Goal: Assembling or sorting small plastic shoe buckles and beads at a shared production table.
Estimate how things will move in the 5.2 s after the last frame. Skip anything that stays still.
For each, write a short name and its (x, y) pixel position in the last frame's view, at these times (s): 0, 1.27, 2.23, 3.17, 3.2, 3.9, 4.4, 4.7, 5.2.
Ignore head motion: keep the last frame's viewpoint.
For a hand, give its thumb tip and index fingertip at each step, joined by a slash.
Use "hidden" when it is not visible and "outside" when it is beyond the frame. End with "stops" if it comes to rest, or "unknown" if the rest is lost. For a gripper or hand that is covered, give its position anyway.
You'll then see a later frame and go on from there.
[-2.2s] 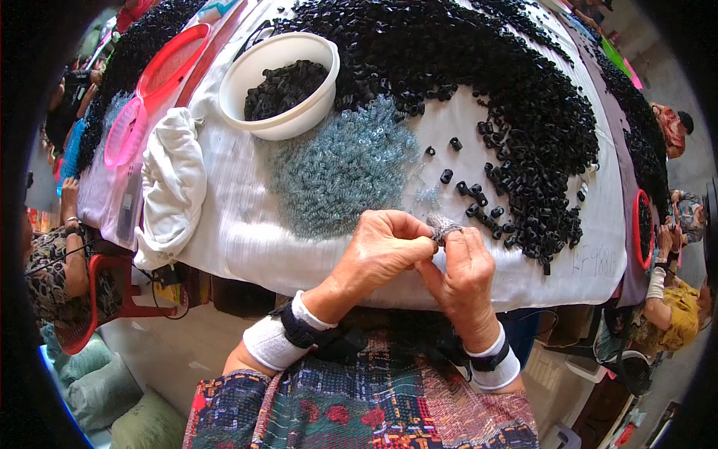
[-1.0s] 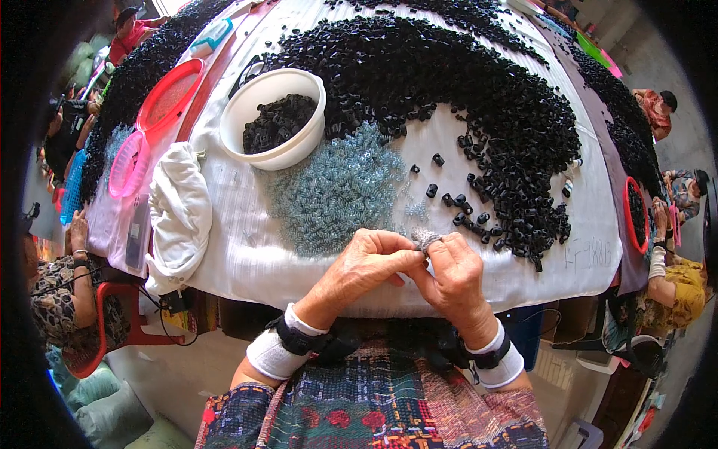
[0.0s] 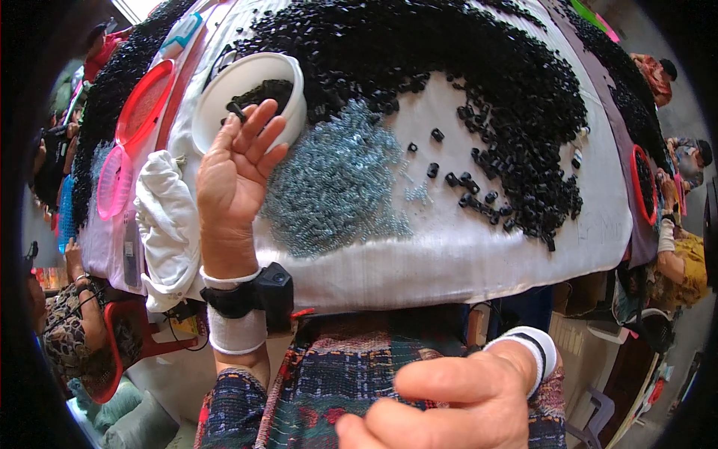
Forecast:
small black plastic buckle: hidden hidden (386, 214) (398, 222) (398, 222) (407, 225) (419, 222) stops
left hand: (227, 120)/(253, 111) (365, 197)/(381, 196) (384, 219)/(393, 206) (398, 231)/(397, 219) (398, 232)/(398, 219) (411, 235)/(406, 218) (417, 233)/(419, 218) stops
right hand: (379, 426)/(372, 429) (460, 191)/(458, 170) (437, 213)/(435, 185) (435, 202)/(432, 179) (435, 204)/(433, 181) (429, 231)/(421, 210) (445, 220)/(443, 195) (436, 224)/(435, 206) (438, 221)/(436, 205)

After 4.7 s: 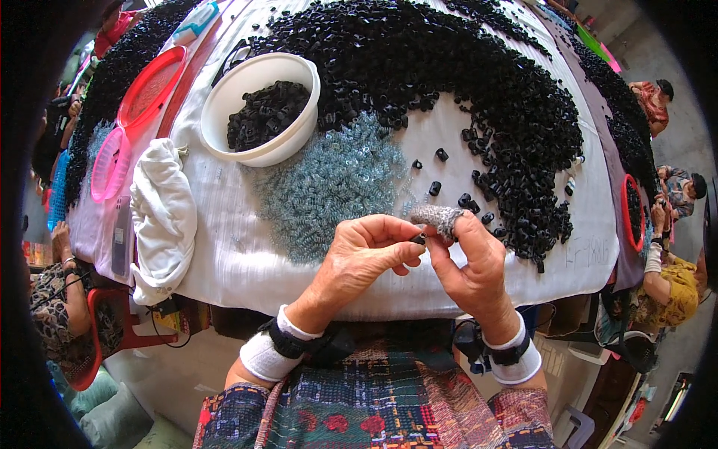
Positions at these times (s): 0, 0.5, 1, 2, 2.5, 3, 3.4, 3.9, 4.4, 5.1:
small black plastic insert: hidden hidden hidden hidden hidden hidden hidden (422, 163) (429, 211) (422, 231)
right hand: (435, 240)/(436, 224) (437, 238)/(438, 223) (439, 240)/(443, 223) (434, 239)/(436, 223) (435, 248)/(438, 230) (450, 236)/(455, 215) (450, 199)/(450, 186) (424, 167)/(421, 152) (437, 211)/(436, 195) (431, 230)/(436, 219)

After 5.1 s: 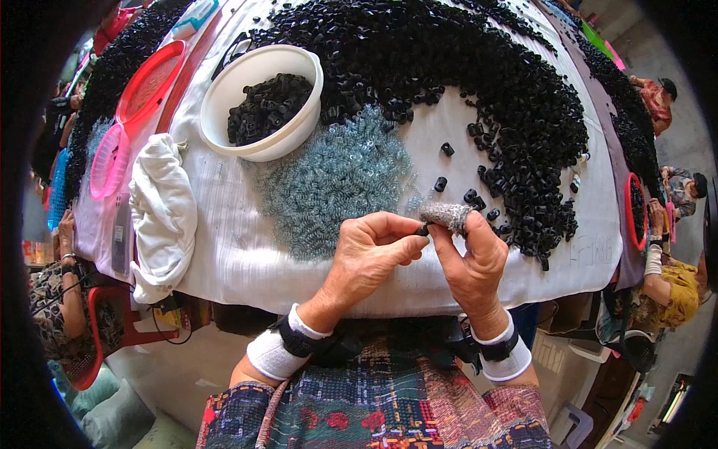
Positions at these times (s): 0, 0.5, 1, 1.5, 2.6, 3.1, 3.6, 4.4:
small black plastic buckle: (422, 231) (422, 231) (425, 226) (427, 238) (430, 248) (425, 260) (281, 95) hidden
left hand: (424, 238)/(421, 230) (423, 236)/(421, 230) (422, 232)/(421, 231) (422, 238)/(421, 239) (424, 242)/(426, 245) (421, 252)/(423, 258) (261, 96)/(293, 99) (395, 238)/(400, 229)
right hand: (436, 226)/(442, 215) (435, 241)/(438, 226) (432, 245)/(443, 227) (415, 253)/(435, 243) (417, 253)/(438, 244) (417, 264)/(431, 250) (464, 203)/(474, 181) (404, 260)/(397, 225)

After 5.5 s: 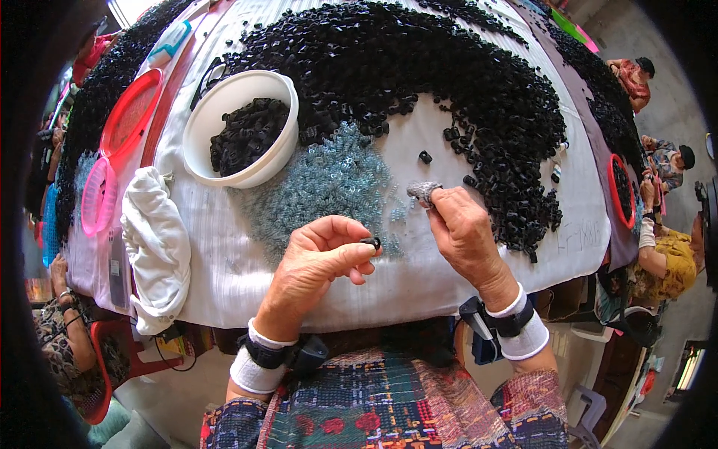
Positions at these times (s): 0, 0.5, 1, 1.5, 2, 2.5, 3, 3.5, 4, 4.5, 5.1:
small black plastic buckle: (372, 242) (379, 242) (409, 236) (414, 237) (404, 237) (397, 240) (392, 240) (398, 238) (404, 243) (411, 248) (416, 247)
small black plastic insert: hidden hidden hidden hidden hidden hidden hidden (436, 191) (420, 235) (417, 242) hidden
left hand: (366, 247)/(364, 234) (371, 250)/(371, 237) (407, 245)/(402, 236) (411, 248)/(409, 235) (400, 247)/(396, 233) (389, 248)/(388, 235) (388, 249)/(387, 238) (395, 246)/(394, 237) unknown
right hand: (436, 213)/(429, 197) (425, 216)/(417, 198) (422, 233)/(432, 191) (431, 239)/(436, 210) (490, 191)/(491, 175) (457, 190)/(455, 175) (440, 198)/(435, 175) (443, 194)/(437, 173) (428, 238)/(432, 213) (425, 244)/(431, 228) (430, 256)/(436, 252)

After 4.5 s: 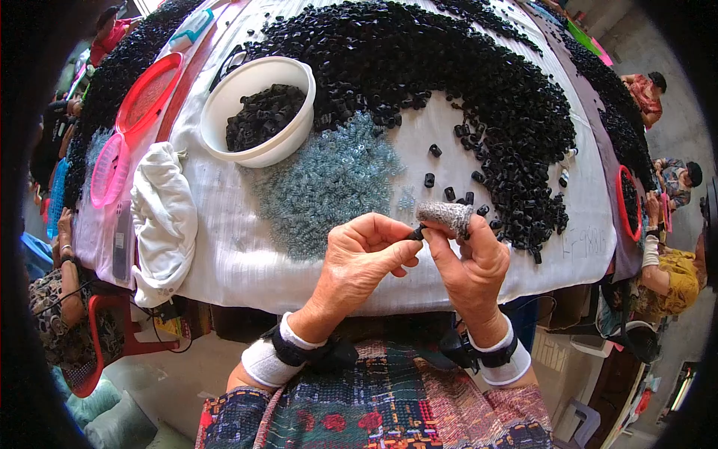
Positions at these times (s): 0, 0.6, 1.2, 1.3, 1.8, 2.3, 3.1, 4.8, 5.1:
small black plastic buckle: (415, 235) (421, 235) (423, 240) (421, 242) (421, 249) (421, 253) hidden hidden hidden
left hand: (414, 243)/(411, 234) (420, 240)/(418, 234) (417, 238)/(417, 238) (418, 242)/(416, 242) (416, 251)/(414, 252) (417, 251)/(418, 258) (249, 110)/(272, 104) (393, 218)/(392, 207) (407, 225)/(403, 212)
right hand: (430, 232)/(436, 215) (434, 245)/(440, 240) (411, 259)/(433, 242) (412, 259)/(433, 247) (413, 258)/(430, 249) (409, 261)/(428, 253) (451, 210)/(456, 189) (421, 215)/(412, 192) (422, 226)/(414, 205)

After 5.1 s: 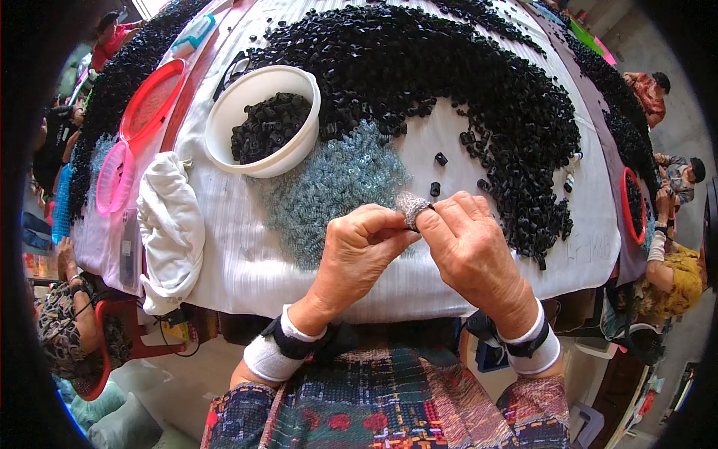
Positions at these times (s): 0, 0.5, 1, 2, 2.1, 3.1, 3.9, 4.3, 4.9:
small black plastic buckle: (411, 228) (427, 234) (429, 240) (425, 268) (425, 269) (421, 268) (415, 248) (420, 240) (426, 245)
small black plastic insert: hidden hidden hidden hidden hidden hidden (442, 194) (432, 241) (432, 244)
left hand: (413, 235)/(409, 222) (425, 244)/(426, 228) (428, 250)/(427, 235) (421, 275)/(425, 264) (421, 275)/(425, 266) (417, 275)/(422, 265) (412, 257)/(416, 248) (417, 250)/(420, 236) (419, 254)/(420, 242)
right hand: (428, 237)/(421, 216) (453, 230)/(455, 210) (445, 243)/(447, 229) (507, 166)/(503, 150) (499, 158)/(496, 143) (482, 194)/(482, 184) (452, 198)/(451, 175) (441, 242)/(436, 225) (437, 248)/(436, 231)

